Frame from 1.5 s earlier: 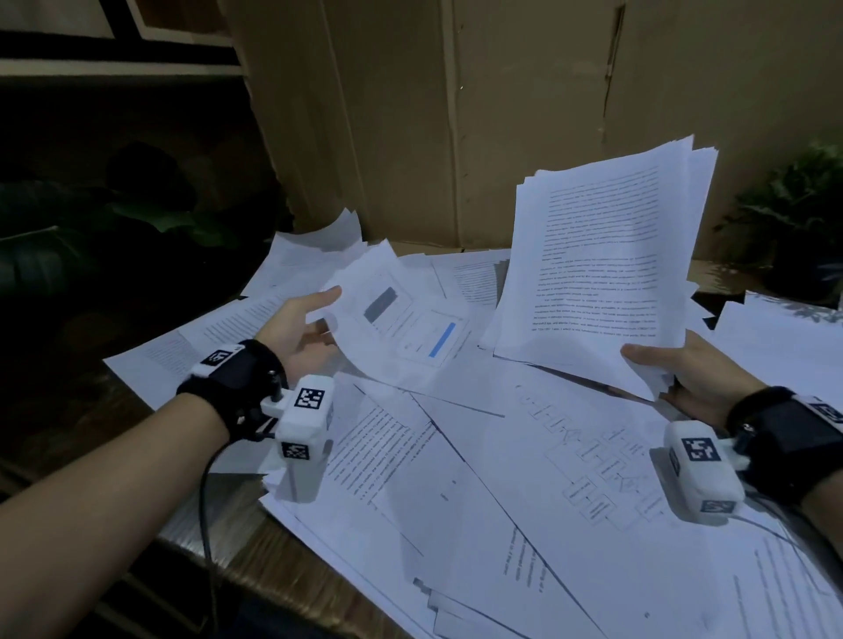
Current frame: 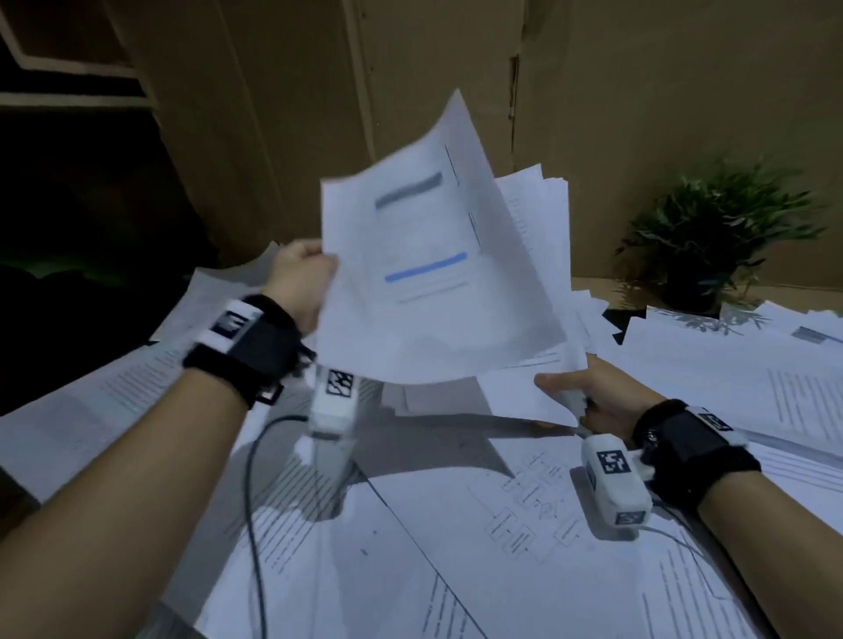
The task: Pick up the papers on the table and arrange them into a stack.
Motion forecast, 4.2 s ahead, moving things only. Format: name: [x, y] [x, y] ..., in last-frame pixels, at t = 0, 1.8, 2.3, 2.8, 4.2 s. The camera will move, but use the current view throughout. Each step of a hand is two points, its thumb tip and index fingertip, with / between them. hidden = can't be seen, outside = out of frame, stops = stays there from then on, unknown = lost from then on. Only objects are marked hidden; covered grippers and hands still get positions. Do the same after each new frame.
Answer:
stack of printed papers: [540, 270] [533, 278] [537, 291] [527, 298] [486, 325]
sheet with gray and blue bars: [428, 257] [531, 278] [535, 289] [526, 292] hidden
table of contents sheet: hidden [310, 334] [305, 328] [301, 322] [473, 316]
left hand: [340, 265]/[350, 255] [318, 352]/[318, 357] unknown
right hand: [535, 382]/[519, 354] [556, 344]/[543, 328] [563, 342]/[549, 324] [560, 347]/[551, 327] [545, 345]/[524, 340]

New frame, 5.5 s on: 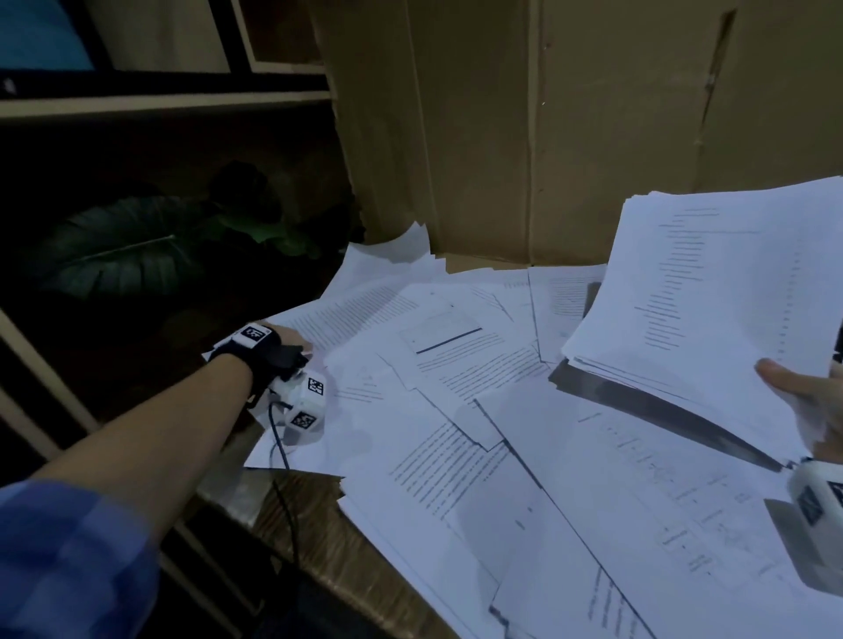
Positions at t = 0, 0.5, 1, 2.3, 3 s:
stack of printed papers: hidden hidden [709, 310] [646, 333] [675, 322]
sheet of dense text: hidden hidden [363, 311] [626, 338] [670, 312]

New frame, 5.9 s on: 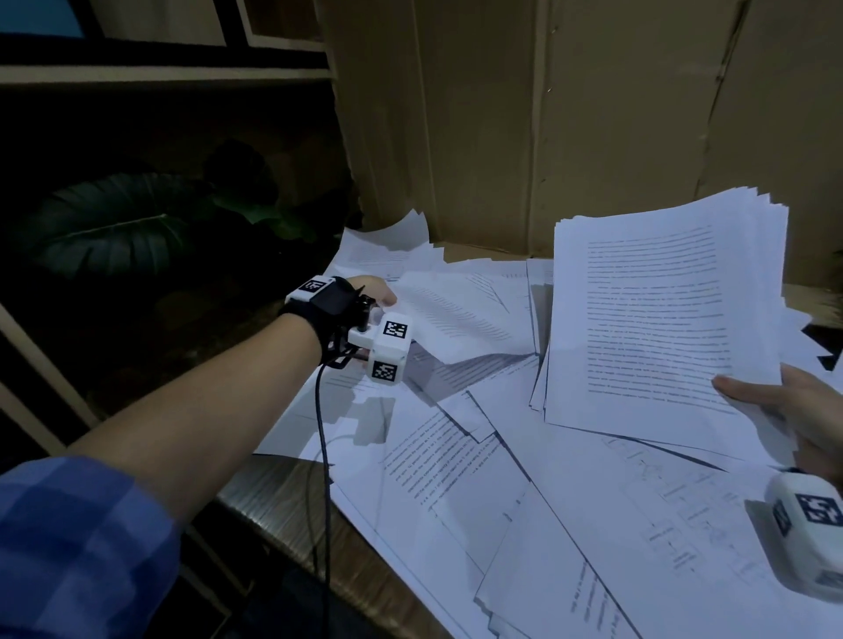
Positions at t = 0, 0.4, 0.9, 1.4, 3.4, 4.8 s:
sheet of dense text: [454, 316] [455, 322] [440, 326] [424, 317] [662, 289] [657, 290]
sheet with two dark-headed tables: hidden hidden hidden hidden [443, 327] [384, 367]
left hand: [390, 304]/[388, 317] [394, 305]/[387, 319] [393, 305]/[379, 308] [375, 314]/[379, 319] [381, 313]/[379, 324] [337, 432]/[310, 361]

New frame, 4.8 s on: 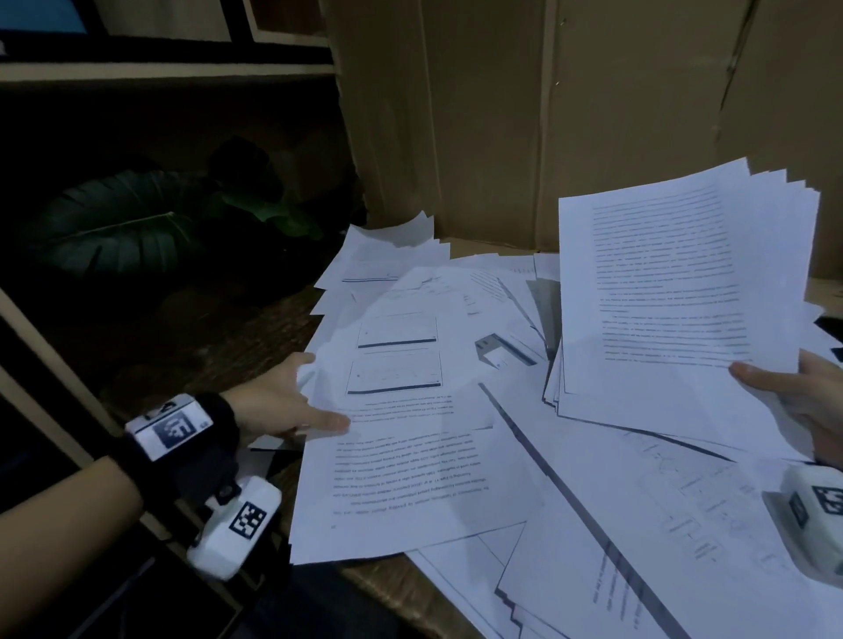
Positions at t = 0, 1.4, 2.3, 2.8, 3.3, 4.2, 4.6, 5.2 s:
stack of printed papers: [685, 310] [680, 301] [652, 282] [605, 317] [564, 347] [660, 314] stops
sheet with two dark-headed tables: [398, 362] [431, 231] [579, 317] [620, 332] [579, 334] [653, 305] [648, 308] [648, 310]
sheet of text paragraphs: [406, 474] [378, 423] [378, 423] [378, 423] [378, 423] [378, 423] [381, 443] [392, 446]
left hand: [353, 428]/[322, 357] [455, 163]/[467, 161] [607, 138]/[600, 154] [580, 175]/[571, 168] [544, 188]/[541, 174] [362, 385]/[386, 348] [432, 404]/[483, 380] [432, 405]/[461, 371]
right hand: [727, 364]/[710, 333] [729, 366]/[710, 341] [700, 336]/[665, 322] unknown

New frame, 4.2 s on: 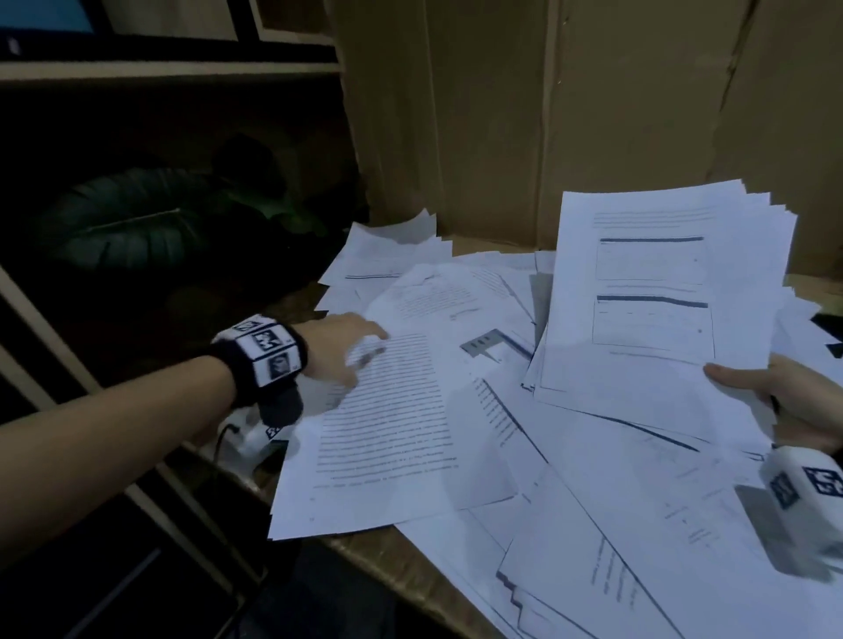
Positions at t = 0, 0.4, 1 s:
sheet of text paragraphs: [385, 415] [387, 431] [398, 434]
left hand: [367, 378]/[390, 342] [435, 397]/[485, 374] [435, 398]/[464, 365]

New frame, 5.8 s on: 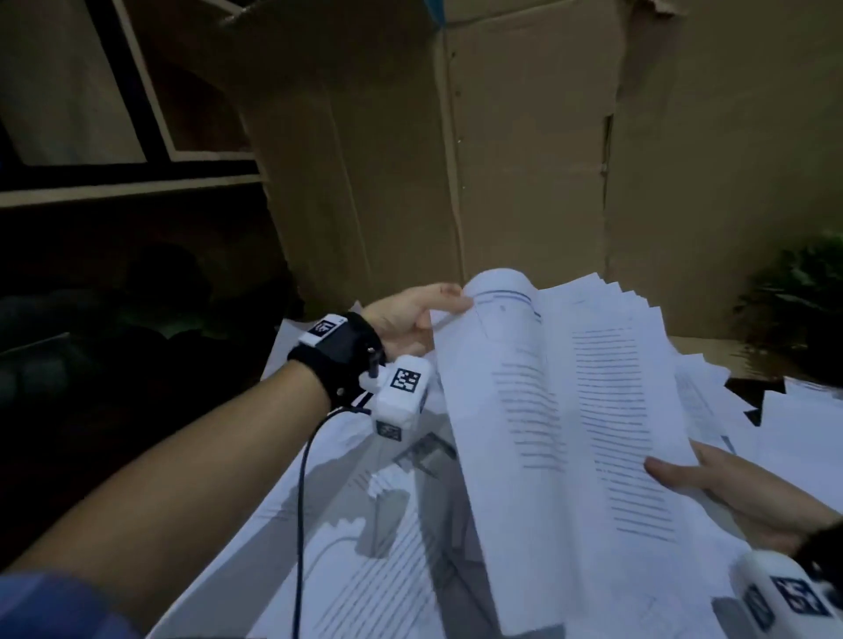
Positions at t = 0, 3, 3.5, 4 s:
stack of printed papers: [613, 441] hidden [587, 462] [595, 460]
sheet with small table and text: hidden hidden [513, 357] [572, 451]

